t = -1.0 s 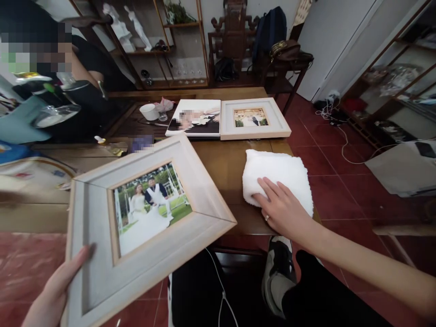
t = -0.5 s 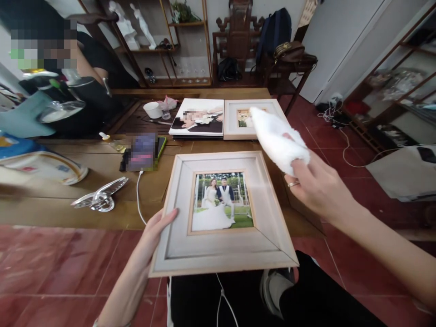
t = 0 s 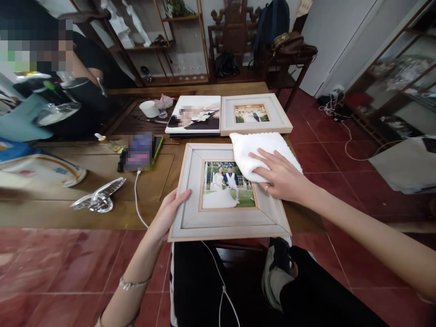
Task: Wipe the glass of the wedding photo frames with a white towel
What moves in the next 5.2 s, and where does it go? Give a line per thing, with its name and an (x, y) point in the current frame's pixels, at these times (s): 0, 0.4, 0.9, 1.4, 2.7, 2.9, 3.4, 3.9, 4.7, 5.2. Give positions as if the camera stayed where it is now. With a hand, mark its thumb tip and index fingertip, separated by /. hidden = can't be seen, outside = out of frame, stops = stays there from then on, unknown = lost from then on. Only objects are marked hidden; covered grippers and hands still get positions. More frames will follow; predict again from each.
wooden frame with garden wedding photo: (228, 185) (225, 180) (231, 180) (230, 181) (228, 180) (228, 179) (229, 179) (230, 180) (229, 179) (232, 175)
white towel: (264, 156) (258, 151) (257, 143) (263, 165) (265, 208) (256, 181) (257, 144) (249, 198) (252, 158) (246, 185)
left hand: (194, 189)/(194, 191) (189, 181)/(192, 159) (196, 178)/(206, 165) (193, 182)/(204, 170) (195, 182)/(202, 168) (195, 182)/(203, 169) (194, 182)/(203, 169) (195, 182)/(203, 169) (194, 181)/(203, 168) (198, 176)/(209, 166)
right hand: (265, 178)/(250, 173) (261, 170)/(245, 161) (257, 165)/(240, 155) (258, 195)/(240, 184) (248, 250)/(228, 232) (243, 211)/(224, 196) (244, 169)/(231, 159) (236, 239)/(218, 226) (238, 178)/(225, 170) (236, 217)/(220, 208)

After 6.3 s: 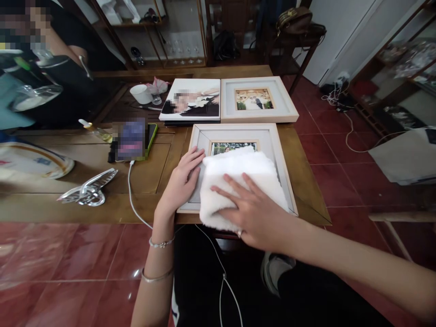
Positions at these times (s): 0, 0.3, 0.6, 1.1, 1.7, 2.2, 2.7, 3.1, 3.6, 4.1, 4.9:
white towel: (242, 189) (245, 125) (239, 132) (241, 193) (231, 133) (236, 183) (280, 153) (219, 127) (284, 128) (298, 197) (277, 145)
left hand: (200, 167)/(209, 155) (200, 167)/(210, 154) (199, 167)/(208, 153) (200, 167)/(207, 151) (195, 162)/(197, 141) (197, 161)/(202, 145) (204, 167)/(207, 150) (199, 166)/(207, 154) stops
right hand: (234, 228)/(211, 214) (256, 152)/(226, 130) (238, 152)/(216, 148) (223, 224)/(211, 221) (222, 158)/(206, 153) (214, 216)/(207, 213) (292, 160)/(276, 169) (221, 146)/(206, 148) (283, 150)/(267, 154) (270, 230)/(254, 223) (262, 169)/(247, 159)

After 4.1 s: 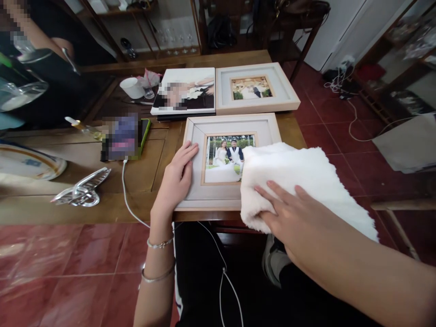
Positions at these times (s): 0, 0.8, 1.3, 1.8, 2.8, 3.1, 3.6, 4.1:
white towel: (300, 191) (277, 136) (267, 174) (263, 115) (263, 140) (262, 112) (259, 188) (256, 115)
right hand: (270, 225)/(254, 217) (262, 162)/(246, 153) (251, 205)/(229, 194) (252, 141)/(233, 130) (257, 167)/(233, 160) (251, 138)/(232, 130) (243, 231)/(227, 220) (248, 140)/(227, 128)

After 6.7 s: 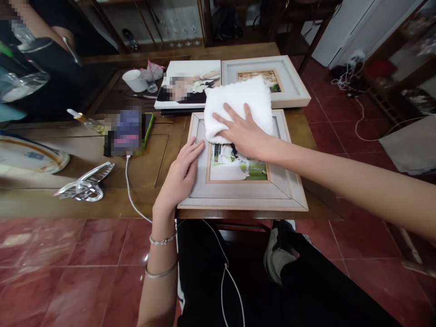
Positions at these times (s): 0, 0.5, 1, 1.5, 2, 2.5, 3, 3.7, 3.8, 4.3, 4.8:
white towel: (239, 110) (247, 189) (250, 127) (229, 138) (268, 174) (290, 124) (218, 113) (299, 124) (303, 139) (295, 140) (286, 114)
left hand: (198, 159)/(210, 144) (197, 158)/(209, 143) (197, 158)/(209, 145) (195, 157)/(195, 130) (202, 159)/(203, 137) (202, 160)/(205, 139) (203, 161)/(210, 144) stops
right hand: (239, 134)/(212, 132) (229, 228)/(213, 219) (247, 155)/(220, 147) (216, 166)/(204, 162) (258, 221)/(235, 204) (301, 115)/(286, 128) (221, 135)/(204, 140) (291, 148)/(269, 152) (289, 166)/(268, 169) (281, 164)/(258, 158) (271, 140)/(255, 134)

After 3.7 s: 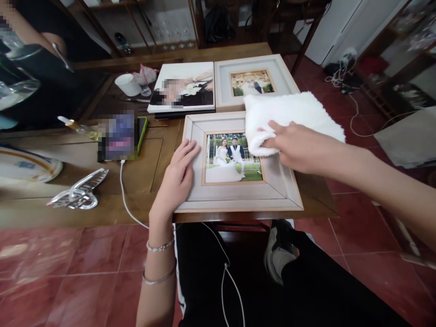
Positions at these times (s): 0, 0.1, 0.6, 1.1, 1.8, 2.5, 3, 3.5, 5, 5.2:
white towel: (292, 123) (296, 138) (289, 139) (279, 113) (281, 155) (278, 152) (264, 155) (264, 117) (256, 177) (244, 175)
right hand: (285, 147)/(264, 152) (284, 165)/(264, 169) (276, 163)/(254, 158) (266, 140)/(249, 134) (267, 185)/(245, 174) (261, 188)/(242, 174) (254, 185)/(230, 176) (252, 147)/(231, 136) (250, 220)/(220, 205) (236, 212)/(211, 202)

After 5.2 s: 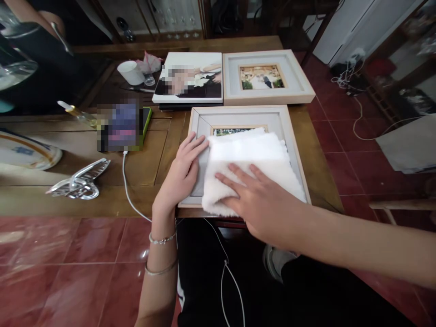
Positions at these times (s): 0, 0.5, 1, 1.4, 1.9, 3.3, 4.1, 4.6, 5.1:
white towel: (251, 173) (248, 117) (254, 169) (253, 137) (230, 122) (290, 97) (280, 138) (278, 114) (276, 175)
left hand: (197, 157)/(212, 143) (197, 158)/(212, 142) (197, 157)/(211, 142) (201, 157)/(204, 134) (195, 152)/(193, 122) (199, 157)/(209, 137) stops
right hand: (242, 210)/(216, 198) (240, 147)/(217, 134) (245, 208)/(219, 198) (248, 172)/(221, 161) (214, 156)/(202, 146) (274, 123)/(259, 112) (267, 169)/(243, 157) (261, 146)/(241, 132) (258, 211)/(238, 200)

